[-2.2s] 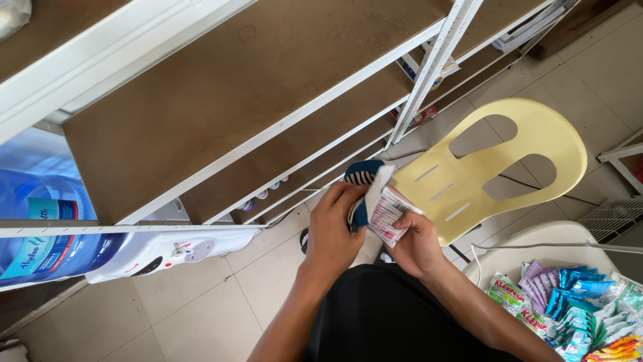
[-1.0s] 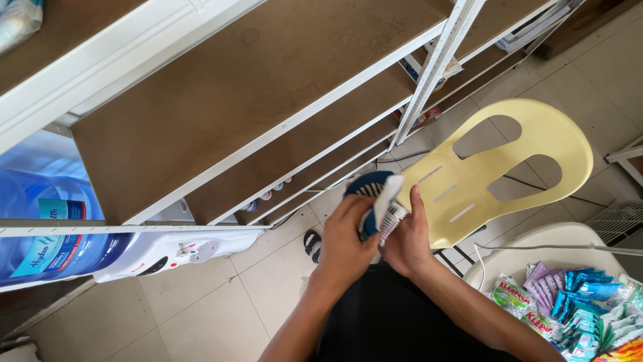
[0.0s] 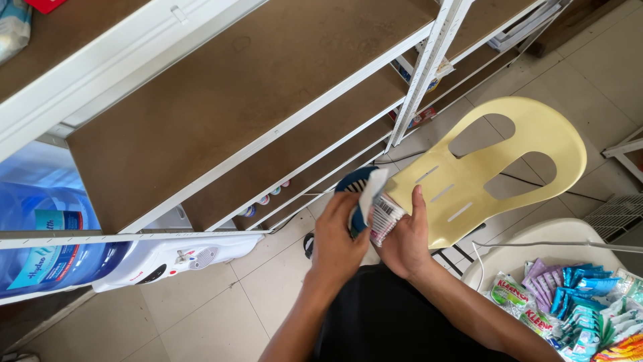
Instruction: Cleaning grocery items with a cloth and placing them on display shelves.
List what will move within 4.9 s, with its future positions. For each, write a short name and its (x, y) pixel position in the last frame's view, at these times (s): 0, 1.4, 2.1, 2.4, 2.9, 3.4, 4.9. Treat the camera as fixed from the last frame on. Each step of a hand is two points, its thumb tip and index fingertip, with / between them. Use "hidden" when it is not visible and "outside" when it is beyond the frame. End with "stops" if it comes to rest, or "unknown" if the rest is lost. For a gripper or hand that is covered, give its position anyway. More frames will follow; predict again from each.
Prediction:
blue, grey and white cleaning cloth: (362, 196) (360, 188) (353, 236) (377, 248) (390, 221) (326, 195) (280, 169)
white and pink pack of cotton buds: (386, 218) (386, 218) (397, 224) (419, 245) (412, 234) (359, 209) (325, 185)
left hand: (369, 223)/(366, 199) (354, 212)/(363, 185) (373, 217)/(343, 215) (391, 223)/(370, 226) (397, 248)/(389, 220) (337, 212)/(330, 194) (287, 193)/(283, 166)
right hand: (422, 187)/(371, 194) (384, 222)/(371, 198) (413, 277)/(434, 182) (416, 248)/(401, 227) (420, 235)/(397, 214) (364, 223)/(349, 190) (318, 196)/(316, 162)

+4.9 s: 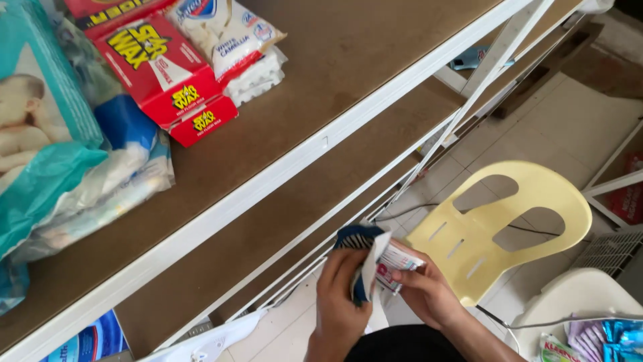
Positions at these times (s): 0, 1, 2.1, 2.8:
blue, grey and white cleaning cloth: (365, 257) (364, 247) (383, 260) (332, 276)
white and pink pack of cotton buds: (398, 266) (399, 275) (413, 269) (405, 246)
left hand: (374, 283)/(369, 254) (367, 278)/(369, 242) (391, 286)/(392, 256) (331, 266)/(320, 261)
right hand: (395, 280)/(380, 241) (402, 294)/(381, 247) (429, 251)/(377, 242) (427, 246)/(393, 223)

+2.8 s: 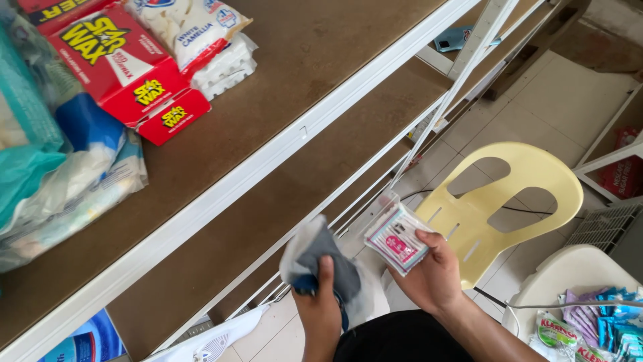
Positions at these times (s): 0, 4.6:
blue, grey and white cleaning cloth: (328, 271) (493, 318)
white and pink pack of cotton buds: (399, 237) outside
left hand: (326, 262)/(315, 257) (488, 332)/(506, 318)
right hand: (421, 237)/(386, 215) outside

